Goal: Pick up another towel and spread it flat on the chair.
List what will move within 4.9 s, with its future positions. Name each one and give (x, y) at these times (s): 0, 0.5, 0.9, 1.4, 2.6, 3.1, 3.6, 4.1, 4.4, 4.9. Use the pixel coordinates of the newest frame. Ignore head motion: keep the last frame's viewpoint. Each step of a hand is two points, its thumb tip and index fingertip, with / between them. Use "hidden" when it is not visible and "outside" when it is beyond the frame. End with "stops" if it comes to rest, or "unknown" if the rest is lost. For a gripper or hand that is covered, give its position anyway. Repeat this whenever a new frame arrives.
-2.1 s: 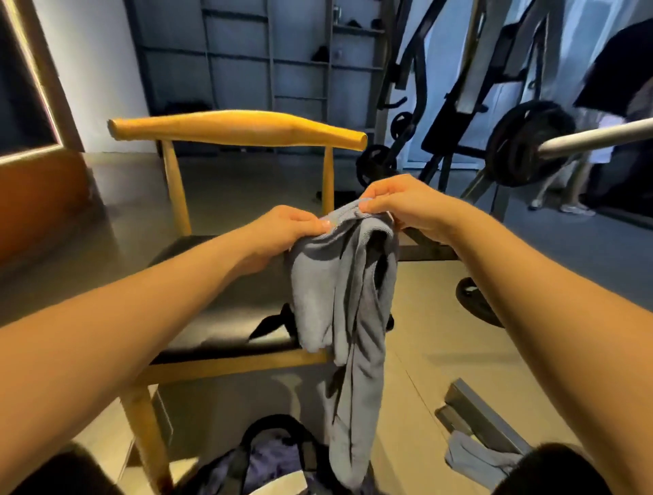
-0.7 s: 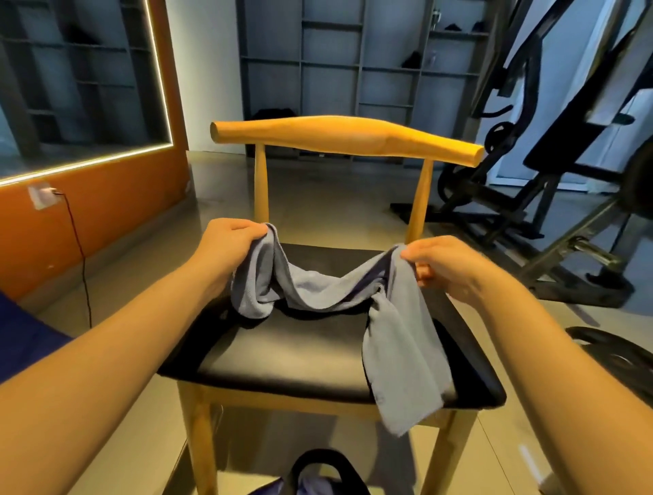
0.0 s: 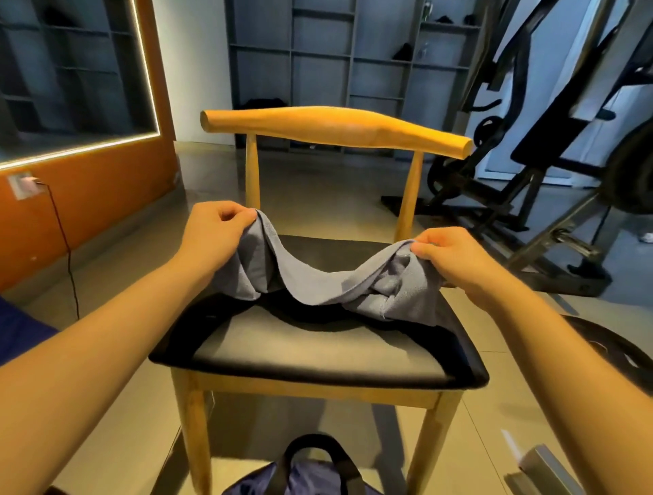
grey-blue fitness towel: (337, 286) (342, 239) (369, 274) (349, 289) (346, 303) (335, 310) (341, 312) (352, 305) stops
left hand: (253, 208)/(260, 216) (235, 192)/(243, 200) (237, 196)/(242, 205) (274, 262)/(270, 246) (309, 283)/(316, 271) (302, 256)/(298, 263) (309, 254)/(314, 261) (335, 254)/(343, 259) (343, 261)/(349, 259) (333, 253)/(339, 263)
right hand: (415, 247)/(412, 261) (463, 179)/(448, 175) (425, 211)/(417, 216) (401, 287)/(413, 295) (380, 295)/(373, 296) (354, 313)/(343, 303) (346, 284)/(352, 295) (346, 253)/(359, 275) (345, 247)/(362, 272) (349, 250)/(352, 264)

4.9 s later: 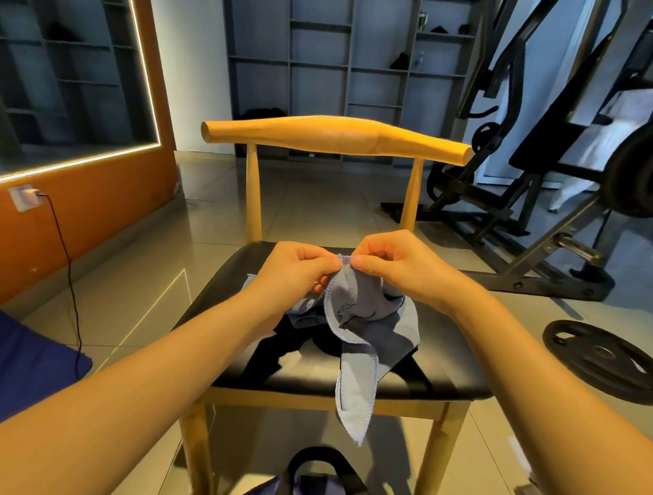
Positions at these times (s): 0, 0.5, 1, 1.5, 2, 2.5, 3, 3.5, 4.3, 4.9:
grey-blue fitness towel: (357, 316) (357, 318) (364, 314) (367, 303) (374, 294) (390, 306) (380, 310) (374, 309) (375, 309) (354, 249)
left hand: (335, 261)/(342, 271) (338, 263)/(348, 265) (344, 279)/(345, 281) (303, 288)/(301, 294) (301, 270)/(310, 269) (385, 319)/(389, 317) (349, 357)/(346, 355) (358, 371)/(365, 372) (359, 388)/(346, 389) (242, 193)/(238, 195)
right hand: (351, 258)/(354, 272) (342, 260)/(344, 262) (363, 249)/(367, 257) (402, 249)/(398, 254) (435, 254)/(429, 249) (437, 257)/(429, 254) (445, 266)/(436, 261) (440, 269)/(434, 263) (446, 272)/(441, 266) (473, 190)/(466, 198)

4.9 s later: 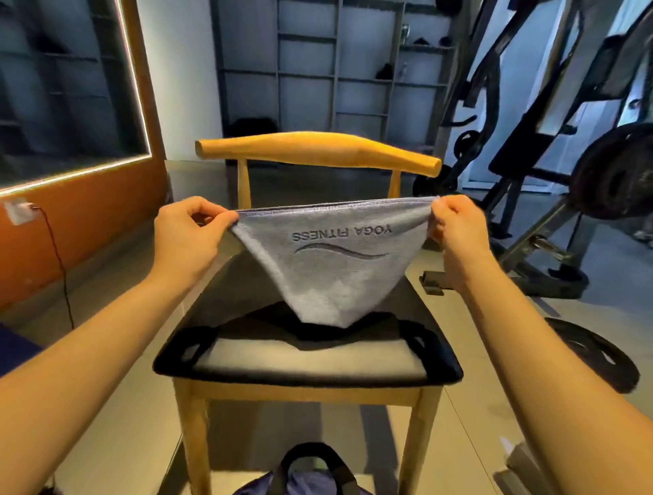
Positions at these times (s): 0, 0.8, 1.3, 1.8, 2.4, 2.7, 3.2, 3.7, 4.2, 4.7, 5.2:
grey-blue fitness towel: (335, 255) (311, 224) (306, 235) (298, 272) (289, 332) (295, 338) (312, 342) (307, 344) stops
left hand: (236, 209)/(232, 211) (187, 147)/(192, 148) (219, 141)/(220, 140) (209, 268)/(222, 272) (198, 375)/(201, 381) (210, 392)/(201, 389) (329, 297)/(312, 289) (333, 302)/(317, 278) stops
right hand: (436, 203)/(430, 209) (408, 134)/(397, 155) (403, 152)/(394, 154) (393, 286)/(385, 293) (388, 379)/(384, 387) (388, 383)/(385, 394) (361, 297)/(361, 302) (351, 304)/(359, 306) (375, 284)/(382, 288) (383, 275)/(385, 280) (360, 268)/(359, 272)

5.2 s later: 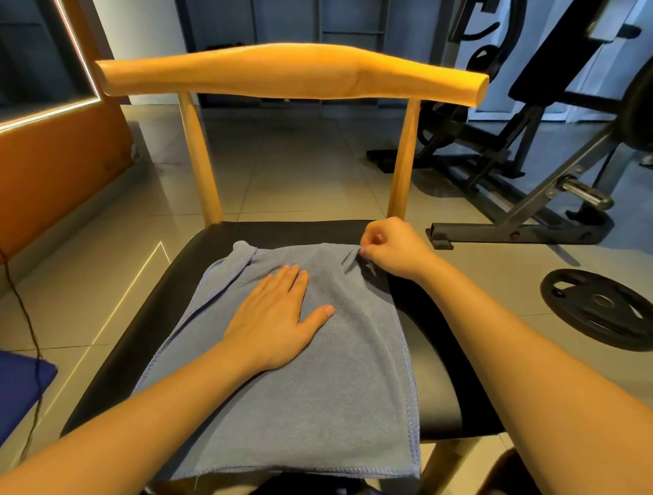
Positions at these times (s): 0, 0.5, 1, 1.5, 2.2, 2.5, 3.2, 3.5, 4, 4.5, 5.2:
grey-blue fitness towel: (298, 362) (297, 362) (296, 362) (282, 361) (282, 355) (285, 353) (291, 344) (291, 343) (285, 343) (292, 343) (286, 289)
left hand: (330, 304)/(307, 262) (332, 303)/(307, 261) (330, 304)/(307, 263) (253, 235)/(255, 240) (235, 231)/(238, 235) (220, 225)/(224, 227) (219, 239)/(212, 245) (229, 233)/(228, 225) (250, 286)/(237, 252) (238, 247)/(233, 235) (209, 198)/(207, 198)
right hand: (365, 247)/(365, 253) (366, 258)/(379, 260) (369, 259)/(383, 265) (328, 254)/(325, 253) (327, 267)/(316, 263) (330, 262)/(322, 261) (375, 236)/(377, 238) (367, 232)/(374, 238) (363, 272)/(365, 273) (359, 242)/(368, 240) (369, 199)/(364, 199)

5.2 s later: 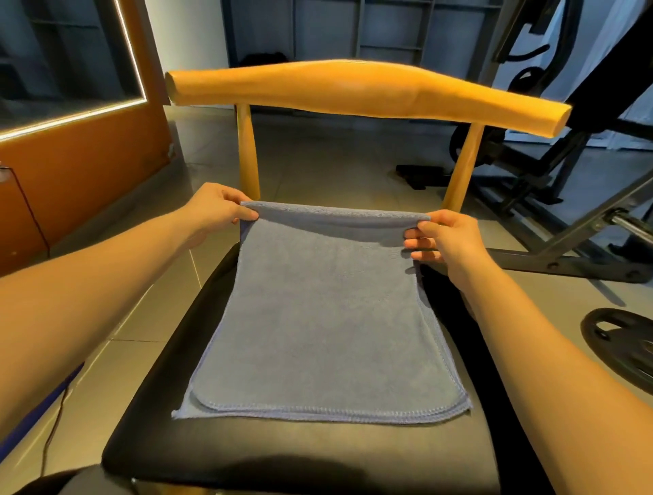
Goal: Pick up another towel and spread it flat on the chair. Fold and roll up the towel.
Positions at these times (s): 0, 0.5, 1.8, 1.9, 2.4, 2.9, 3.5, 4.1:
grey-blue fitness towel: (329, 311) (328, 312) (331, 364) (330, 354) (332, 345) (335, 329) (331, 352) (337, 345)
left hand: (258, 211)/(256, 211) (216, 228)/(218, 226) (225, 329)/(227, 329) (241, 312)/(240, 288) (255, 305)/(245, 303) (240, 314)/(236, 318) (261, 374)/(262, 362) (270, 387)/(274, 384)
right hand: (423, 225)/(416, 225) (459, 242)/(448, 240) (455, 330)/(449, 339) (430, 320)/(425, 315) (414, 319)/(425, 314) (424, 255)/(421, 262) (359, 309)/(356, 314) (328, 439)/(333, 426)

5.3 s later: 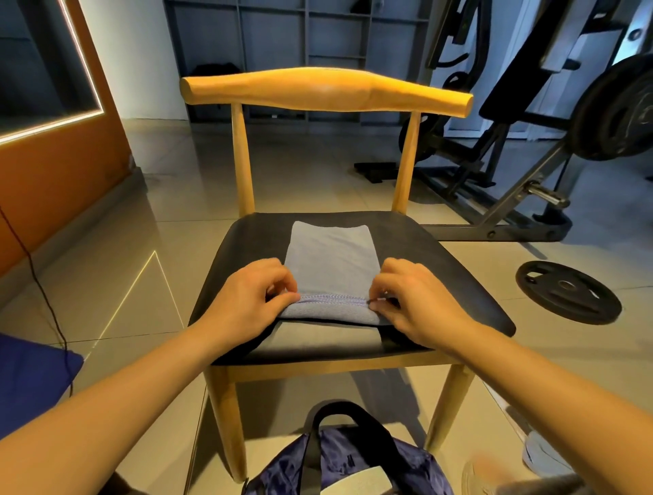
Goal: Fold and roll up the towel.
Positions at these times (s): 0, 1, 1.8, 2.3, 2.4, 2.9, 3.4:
left hand: (300, 294)/(294, 296) (294, 274)/(294, 275) (303, 270)/(288, 283) (304, 289)/(303, 282) (301, 281)/(298, 287) (303, 266)/(294, 275) (319, 268)/(327, 262)
right hand: (368, 305)/(371, 300) (373, 292)/(370, 294) (374, 285)/(380, 291) (372, 298)/(372, 292) (377, 289)/(379, 297) (362, 299)/(358, 279) (365, 263)/(367, 275)

